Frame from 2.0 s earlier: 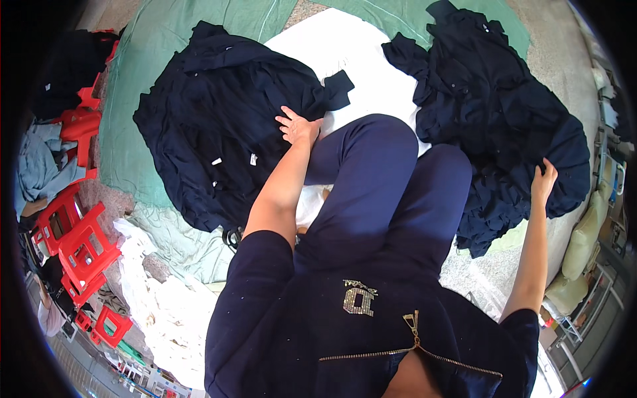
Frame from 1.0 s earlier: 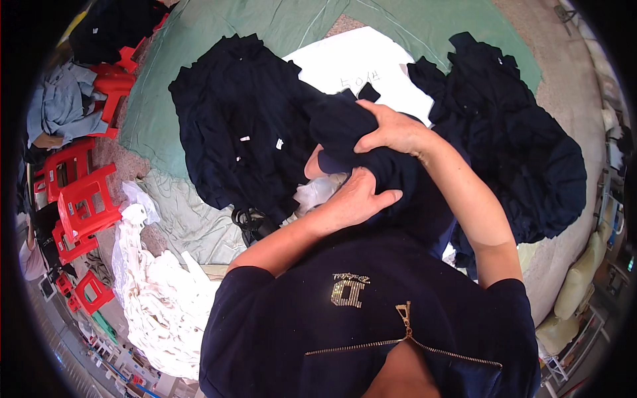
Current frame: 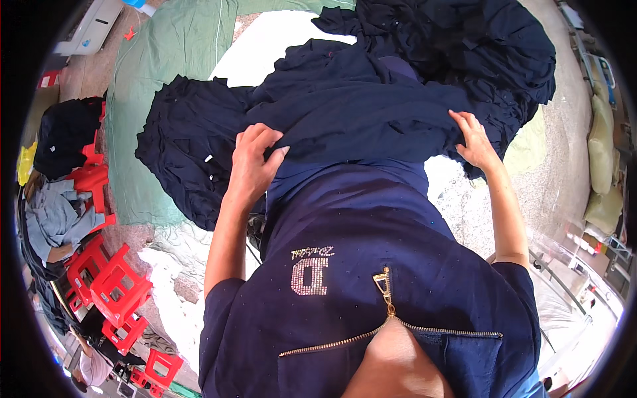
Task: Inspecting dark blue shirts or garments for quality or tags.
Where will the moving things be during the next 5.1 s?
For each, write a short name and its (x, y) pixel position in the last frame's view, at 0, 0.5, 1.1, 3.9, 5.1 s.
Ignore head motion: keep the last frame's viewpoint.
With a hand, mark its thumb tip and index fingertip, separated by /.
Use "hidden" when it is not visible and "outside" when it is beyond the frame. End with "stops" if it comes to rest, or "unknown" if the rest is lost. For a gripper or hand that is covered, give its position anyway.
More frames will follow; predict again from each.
dark navy garment: (353, 109) (340, 122) (334, 107) (331, 83) (295, 116)
left hand: (281, 151)/(278, 139) (140, 355)/(166, 361) (283, 68)/(270, 62) unknown
right hand: (464, 145)/(455, 110) (383, 187)/(330, 141) (325, 195)/(309, 160) (531, 31)/(520, 15) (453, 113)/(441, 93)

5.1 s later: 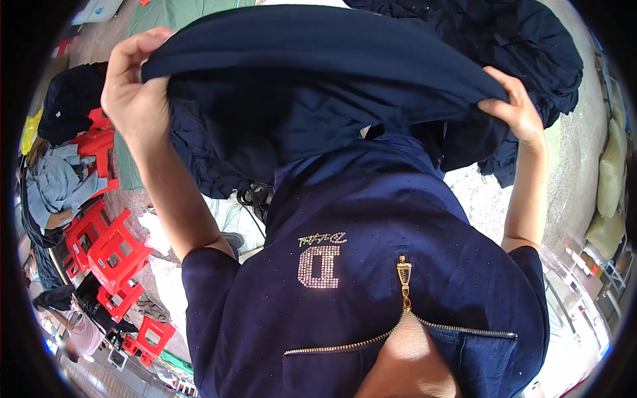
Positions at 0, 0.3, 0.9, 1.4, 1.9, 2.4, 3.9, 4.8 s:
dark navy garment: (323, 80) (364, 73) (357, 97) (355, 82) (350, 82) (353, 84) (355, 81) (359, 82)
left hand: (172, 55)/(159, 38) (220, 103)/(235, 63) (313, 132)/(323, 122) (291, 88)/(295, 87) (285, 72)/(293, 75) (308, 90)/(308, 83) (298, 72)/(307, 72) (302, 74)/(309, 73)
right hand: (482, 105)/(471, 83) (514, 95)/(514, 75) (379, 129)/(374, 117) (345, 123)/(347, 116) (326, 88)/(322, 90) (323, 87)/(322, 87) (319, 92)/(318, 87) (321, 100)/(312, 96)

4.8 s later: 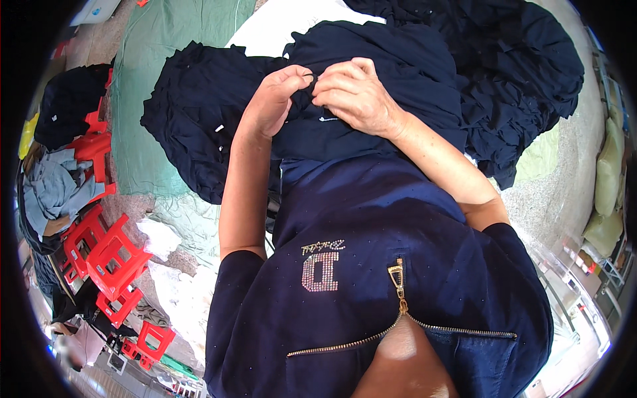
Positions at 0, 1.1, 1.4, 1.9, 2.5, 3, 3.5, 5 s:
left hand: (307, 79)/(314, 77) (316, 94)/(321, 92) (317, 96)/(319, 95) (323, 111)/(319, 98) (320, 113)/(318, 103) (321, 108)/(317, 99) (314, 109)/(320, 98) (299, 95)/(301, 92)
right hand: (328, 106)/(319, 101) (338, 105)/(341, 105) (335, 107)/(339, 106) (333, 107)/(338, 106) (337, 108)/(338, 100) (341, 104)/(344, 97) (340, 104)/(344, 96) (314, 100)/(310, 98)

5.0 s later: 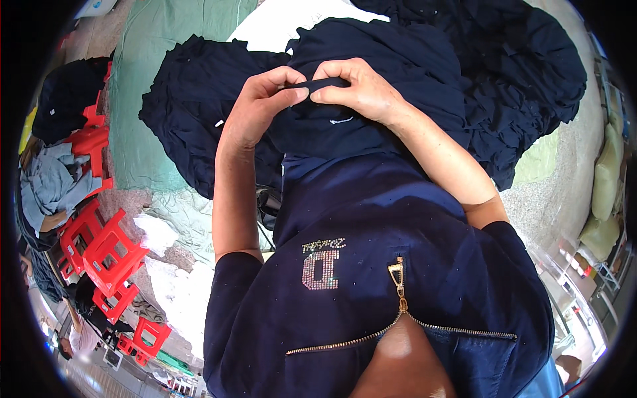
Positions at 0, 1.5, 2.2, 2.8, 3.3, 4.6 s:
left hand: (303, 92)/(304, 90) (313, 97)/(314, 91) (315, 102)/(317, 97) (327, 115)/(326, 104) (327, 112)/(325, 100) (304, 82)/(310, 83)
right hand: (317, 98)/(313, 96) (340, 124)/(337, 116) (336, 120)/(335, 116) (341, 115)/(344, 114) (348, 111)/(344, 101) (323, 95)/(329, 86)

